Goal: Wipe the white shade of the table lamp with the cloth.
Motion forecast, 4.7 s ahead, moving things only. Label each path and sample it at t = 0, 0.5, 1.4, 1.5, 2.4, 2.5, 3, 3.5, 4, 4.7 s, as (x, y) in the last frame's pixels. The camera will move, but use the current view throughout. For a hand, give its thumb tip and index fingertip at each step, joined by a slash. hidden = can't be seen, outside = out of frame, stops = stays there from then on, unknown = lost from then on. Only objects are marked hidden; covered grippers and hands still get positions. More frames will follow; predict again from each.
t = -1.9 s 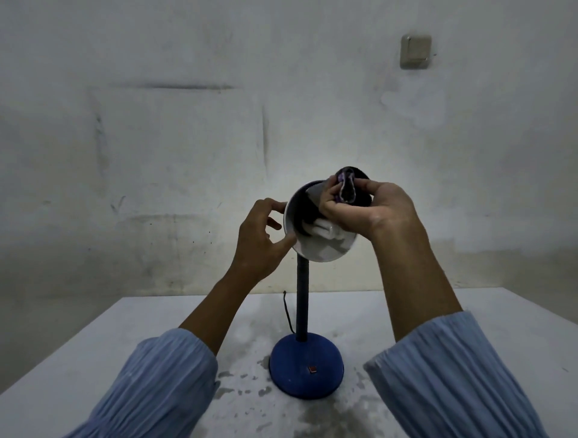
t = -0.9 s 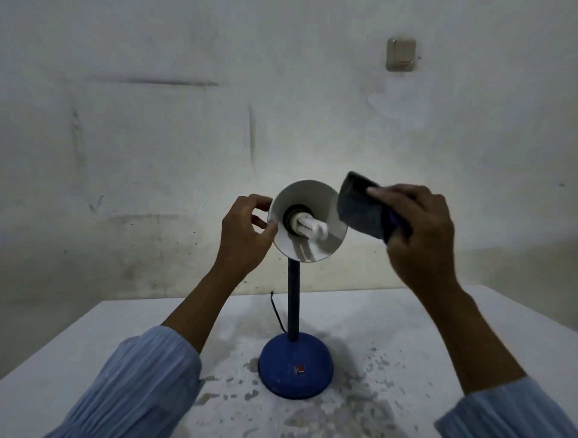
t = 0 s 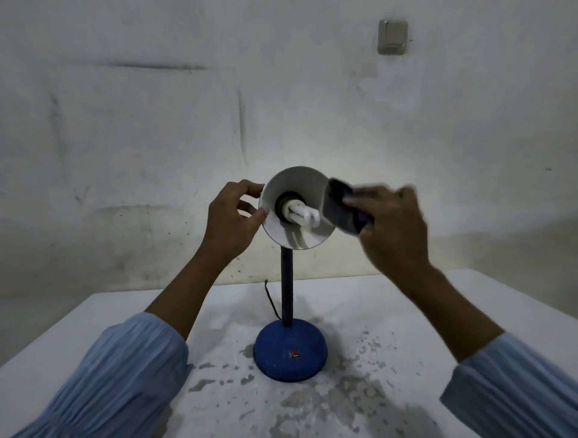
blue desk lamp: (287, 247) (286, 247) (288, 244) (286, 246) (289, 246) (289, 246) (288, 241) (285, 242) (284, 234) (285, 233)
grey and purple cloth: (345, 208) (334, 241) (261, 201) (274, 189) (336, 189) (337, 206) (307, 280) (335, 269) (325, 226) (284, 249)
left hand: (266, 206)/(265, 189) (269, 206)/(264, 189) (210, 169)/(258, 183) (216, 173)/(259, 183) (272, 201)/(267, 186) (268, 201)/(263, 186) (266, 201)/(261, 189) (241, 198)/(240, 187) (249, 203)/(209, 174) (272, 224)/(228, 187)
right hand: (373, 213)/(350, 193) (346, 245)/(345, 216) (266, 181)/(275, 178) (282, 171)/(291, 163) (331, 196)/(342, 179) (333, 211)/(335, 191) (296, 267)/(285, 259) (341, 267)/(327, 235) (319, 235)/(337, 201) (275, 246)/(285, 220)

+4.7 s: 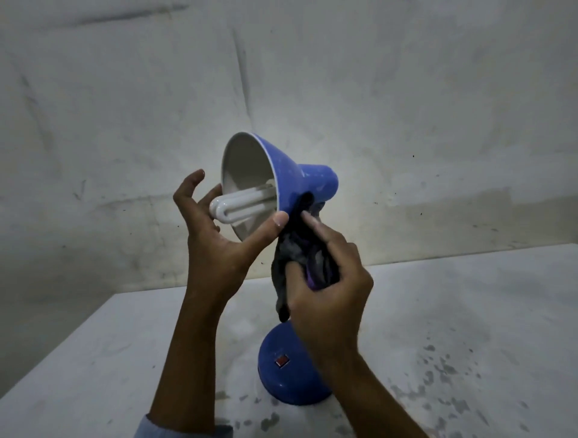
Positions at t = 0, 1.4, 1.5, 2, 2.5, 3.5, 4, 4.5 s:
blue desk lamp: (303, 230) (315, 235) (315, 234) (304, 230) (297, 233) (299, 231) (306, 229) (306, 230)
grey and purple cloth: (303, 256) (268, 243) (266, 243) (318, 212) (286, 204) (282, 170) (336, 207) (317, 241)
left hand: (280, 219)/(210, 167) (255, 215)/(227, 152) (254, 217)/(227, 147) (256, 183)/(237, 126) (250, 187)/(231, 129) (255, 192)/(232, 123) (257, 191)/(234, 127) (264, 190)/(238, 126)
right hand: (288, 252)/(301, 209) (254, 273)/(262, 210) (253, 275)/(256, 210) (301, 243)/(306, 185) (282, 244)/(274, 175) (287, 208)/(260, 140) (334, 209)/(332, 159) (319, 242)/(318, 200)

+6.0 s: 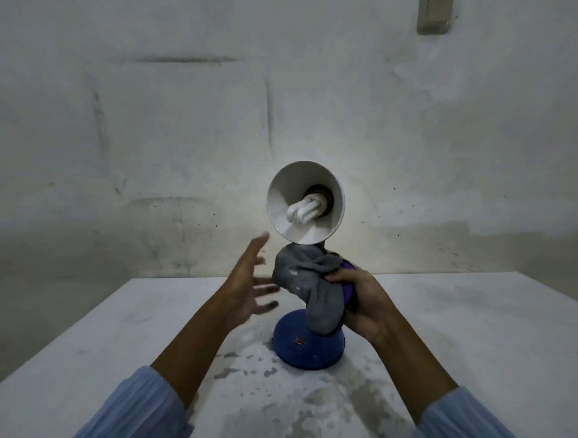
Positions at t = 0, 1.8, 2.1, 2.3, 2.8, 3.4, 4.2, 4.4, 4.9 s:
blue desk lamp: (312, 242) (297, 234) (294, 233) (293, 232) (293, 230) (292, 236) stops
grey and purple cloth: (315, 284) (306, 220) (333, 234) (317, 273) (284, 254) (267, 232) (325, 223) (302, 232) (322, 207)
left hand: (272, 236)/(274, 260) (318, 211)/(306, 211) (341, 230)/(325, 215) (315, 244)/(313, 239) (274, 231)/(289, 236) (267, 202)/(247, 202) (336, 223)/(326, 207) (303, 200)/(296, 188) (333, 178)/(333, 170)
right hand: (321, 279)/(307, 255) (341, 212)/(334, 209) (343, 215)/(335, 215) (340, 213)/(335, 207) (340, 212)/(336, 207) (341, 211)/(337, 206) (340, 214)/(335, 212) (342, 212)/(338, 206) (343, 212)/(338, 208)

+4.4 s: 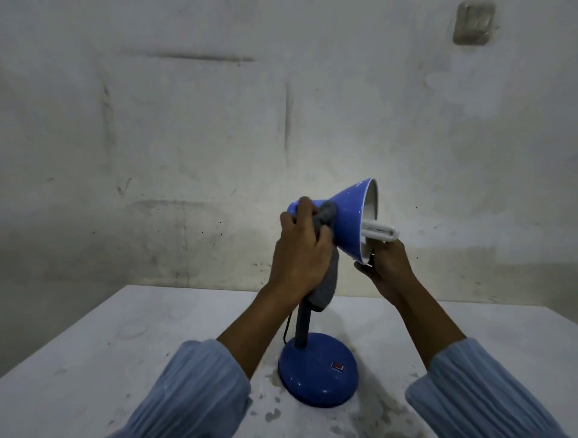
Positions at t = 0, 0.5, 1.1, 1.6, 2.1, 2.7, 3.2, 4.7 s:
grey and purple cloth: (322, 255) (350, 230) (335, 202) (306, 217) (281, 235) (314, 265) (308, 230) (297, 252)
left hand: (325, 218)/(317, 204) (367, 197)/(366, 187) (363, 171)/(349, 174) (328, 188)/(317, 187) (288, 203)/(279, 200) (323, 249)/(314, 241) (316, 209)/(311, 200) (287, 216)/(291, 227)
right hand: (366, 232)/(361, 225) (367, 232)/(360, 227) (367, 232)/(363, 224) (367, 232)/(362, 224) (364, 230)/(360, 223) (365, 230)/(360, 222) (366, 232)/(360, 223) (368, 244)/(361, 235)

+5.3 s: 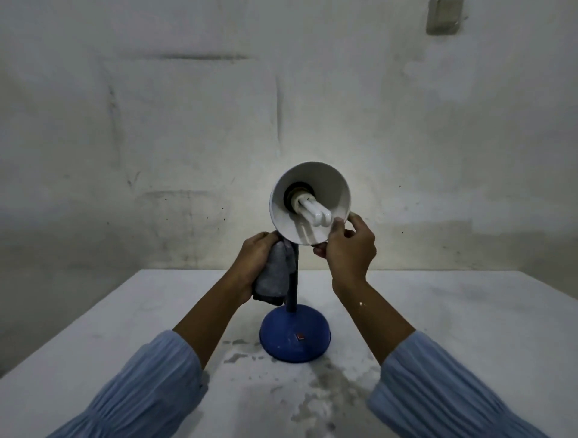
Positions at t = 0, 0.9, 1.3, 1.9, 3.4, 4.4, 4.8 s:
blue desk lamp: (294, 244) (295, 247) (297, 235) (298, 233) (298, 232) (300, 246) (301, 248)
grey and purple cloth: (275, 270) (349, 255) (346, 214) (327, 204) (308, 249) (291, 323) (273, 307)
left hand: (280, 237)/(287, 247) (270, 214)/(260, 187) (243, 196)/(242, 189) (250, 196)/(242, 189) (253, 208)/(240, 187) (258, 303)/(260, 301) (239, 299)/(242, 300)
right hand: (341, 217)/(335, 211) (344, 249)/(348, 240) (341, 219)/(366, 188) (330, 203)/(321, 195) (302, 255)/(305, 245) (293, 337)/(281, 326) (277, 324)/(265, 307)

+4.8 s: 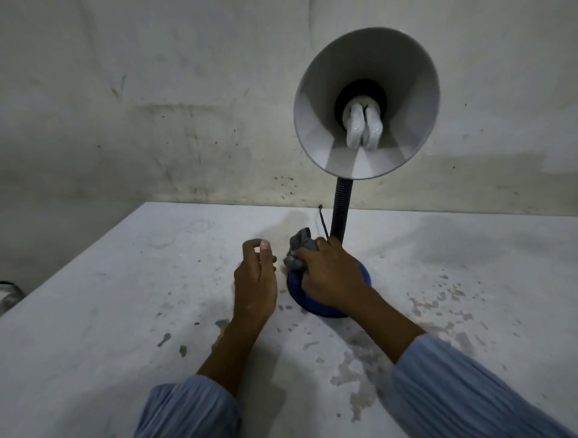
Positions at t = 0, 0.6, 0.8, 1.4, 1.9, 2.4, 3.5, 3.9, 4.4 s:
grey and purple cloth: (302, 250) (325, 271) (329, 292) (315, 262) (285, 286) (365, 245) (310, 247) (285, 258) (320, 251)
left hand: (264, 241)/(265, 241) (277, 248)/(279, 243) (279, 249)/(282, 245) (277, 247)/(282, 248) (262, 242)/(265, 244) (287, 251)/(289, 243) (265, 242)/(268, 242) (256, 229)/(278, 237) (285, 256)/(289, 236)
right hand: (308, 269)/(292, 250) (340, 289)/(313, 278) (352, 290)/(320, 285) (319, 280)/(309, 255) (283, 299)/(285, 292) (367, 260)/(360, 249) (319, 260)/(307, 250) (289, 268)/(273, 244) (341, 254)/(335, 220)

